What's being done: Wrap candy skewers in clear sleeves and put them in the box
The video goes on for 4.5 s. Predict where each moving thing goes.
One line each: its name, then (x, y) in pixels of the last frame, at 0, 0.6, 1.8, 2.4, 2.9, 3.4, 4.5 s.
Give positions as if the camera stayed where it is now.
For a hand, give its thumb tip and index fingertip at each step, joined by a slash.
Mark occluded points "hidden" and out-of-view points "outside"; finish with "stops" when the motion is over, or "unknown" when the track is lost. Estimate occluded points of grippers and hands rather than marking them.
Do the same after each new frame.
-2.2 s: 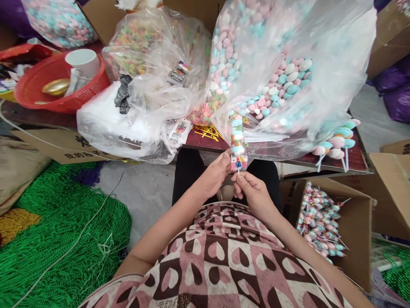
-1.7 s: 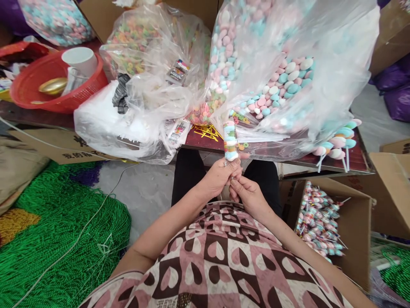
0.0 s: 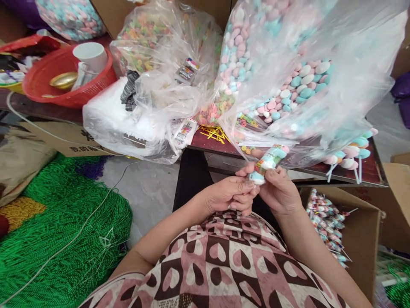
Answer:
candy skewer in clear sleeve: (266, 165) (244, 148) (187, 132) (198, 132) (207, 132) (233, 148) (235, 144)
gold twist tie: hidden hidden hidden (211, 150) (209, 151) (222, 169) (226, 158)
left hand: (258, 183)/(254, 195) (237, 164)/(240, 172) (193, 143)/(197, 150) unknown
right hand: (267, 168)/(254, 154) (237, 150)/(238, 143) (226, 134)/(225, 135) (216, 151)/(214, 153) (214, 151)/(212, 153) (221, 164)/(215, 145) (231, 159)/(230, 164)

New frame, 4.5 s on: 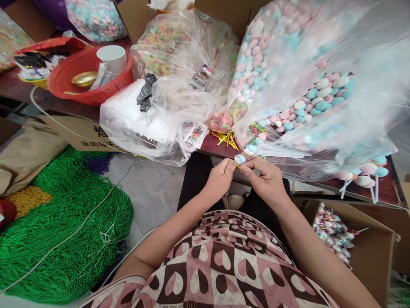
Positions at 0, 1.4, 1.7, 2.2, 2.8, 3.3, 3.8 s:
candy skewer in clear sleeve: (247, 151) (244, 145) (246, 147) (242, 146) (241, 147) (235, 149) (238, 146)
left hand: (238, 161)/(234, 171) (233, 160)/(232, 164) (236, 163)/(239, 171) (235, 165)/(236, 168) (238, 164)/(236, 168) (234, 164)/(233, 170) (230, 168)/(234, 169)
right hand: (242, 167)/(241, 172) (236, 163)/(238, 165) (237, 166)/(241, 170) (237, 164)/(239, 168) (241, 168)/(233, 162) (239, 165)/(233, 162) (234, 166)/(233, 171)

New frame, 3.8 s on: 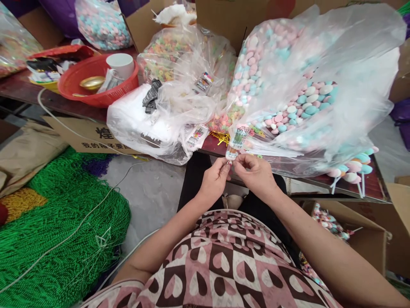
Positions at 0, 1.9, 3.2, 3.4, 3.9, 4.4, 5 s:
candy skewer in clear sleeve: (236, 144) (237, 160) hidden hidden hidden hidden hidden
gold twist tie: (230, 162) (240, 182) hidden hidden hidden hidden hidden
clear printed sleeve: hidden hidden hidden hidden hidden (246, 170) (258, 177)
left hand: (230, 164)/(233, 165) (244, 150)/(232, 111) (224, 152)/(228, 148) (197, 137)/(198, 134) (193, 128)/(192, 130) (241, 166)/(238, 170) (256, 168)/(247, 178)
right hand: (233, 163)/(233, 168) (246, 177)/(242, 183) unknown

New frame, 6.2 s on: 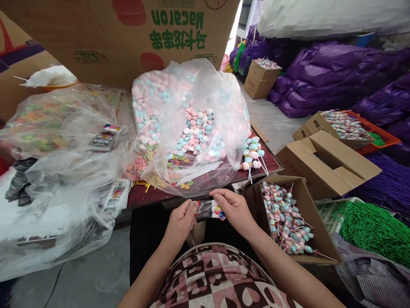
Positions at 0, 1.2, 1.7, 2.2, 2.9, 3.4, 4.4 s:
clear printed sleeve: (209, 210) (190, 200) (194, 202) (191, 204) (193, 203) (191, 203) (187, 207)
pink, white and blue candy skewer: (247, 156) (250, 154) (264, 180) (224, 194) (223, 196) (221, 199) (205, 205)
left hand: (196, 200)/(195, 214) (181, 198)/(182, 218) (181, 199)/(186, 214) (178, 201)/(185, 215) (178, 201)/(184, 214) (177, 202)/(183, 212) (190, 211)/(186, 199)
right hand: (215, 194)/(210, 195) (256, 165)/(249, 160) (267, 171)/(273, 152) (231, 191)/(240, 180) (230, 193)/(241, 187) (228, 198)/(236, 194) (211, 206)/(217, 201)

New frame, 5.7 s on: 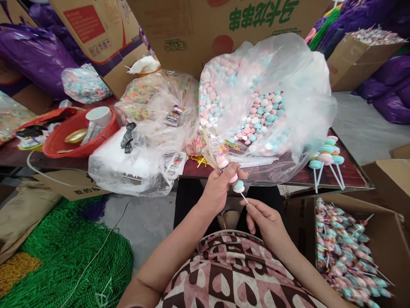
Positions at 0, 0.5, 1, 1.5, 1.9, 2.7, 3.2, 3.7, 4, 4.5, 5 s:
clear printed sleeve: (220, 157) (213, 160) (208, 159) (205, 167) (210, 167) (213, 166) (211, 164) (212, 170) (211, 168) (207, 168) (206, 169)
pink, white and blue candy skewer: (231, 175) (226, 178) (225, 175) (219, 179) (220, 178) (221, 180) (221, 175) (221, 178) (219, 178) stops
left hand: (237, 164)/(239, 167) (219, 160)/(226, 161) (222, 164)/(233, 174) (213, 159)/(218, 160) (224, 167)/(228, 181) (220, 163)/(225, 165) (215, 162)/(226, 165) (209, 159)/(215, 161) (215, 163)/(221, 168) (208, 161)/(215, 158) (202, 156)/(208, 159)
right hand: (245, 204)/(238, 202) (243, 204)/(239, 199) (242, 201)/(240, 199) (240, 205)/(236, 199) (238, 201)/(235, 208) (235, 202)/(235, 211) (237, 198)/(233, 202) (242, 200)/(238, 201) (239, 200)/(235, 207) (238, 202)/(237, 211) (244, 200)/(240, 205)

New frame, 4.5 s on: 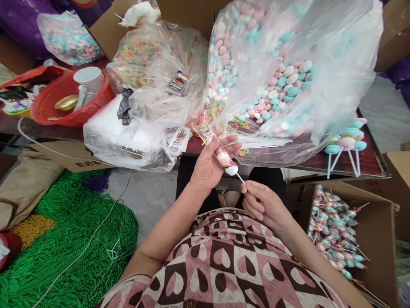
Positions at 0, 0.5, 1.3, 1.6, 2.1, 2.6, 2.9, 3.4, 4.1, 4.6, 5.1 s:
clear printed sleeve: (214, 144) (212, 146) (212, 151) (214, 152) (213, 153) (218, 151) (236, 142) (239, 141) (253, 151) (259, 159) (265, 153)
pink, white and blue candy skewer: (224, 158) (226, 159) (221, 162) (226, 164) (223, 165) (228, 162) (239, 152) (238, 151) (246, 161) (249, 164) (254, 164)
left hand: (216, 136)/(224, 133) (209, 131)/(215, 135) (211, 136)/(215, 144) (217, 139)/(222, 147) (217, 139)/(221, 148) (227, 144)/(234, 148) (246, 158)/(247, 155) (247, 163)/(242, 164) (248, 174)/(246, 159) (245, 171)/(246, 159) (246, 176)/(249, 165)
right hand: (245, 182)/(243, 190) (251, 180)/(245, 185) (240, 185)/(237, 186) (247, 182)/(243, 186) (242, 186)/(238, 184) (244, 183)/(233, 183) (245, 181)/(238, 179) (260, 167)/(254, 162) (247, 169)/(247, 169) (248, 174)/(250, 181) (251, 166)/(249, 172)

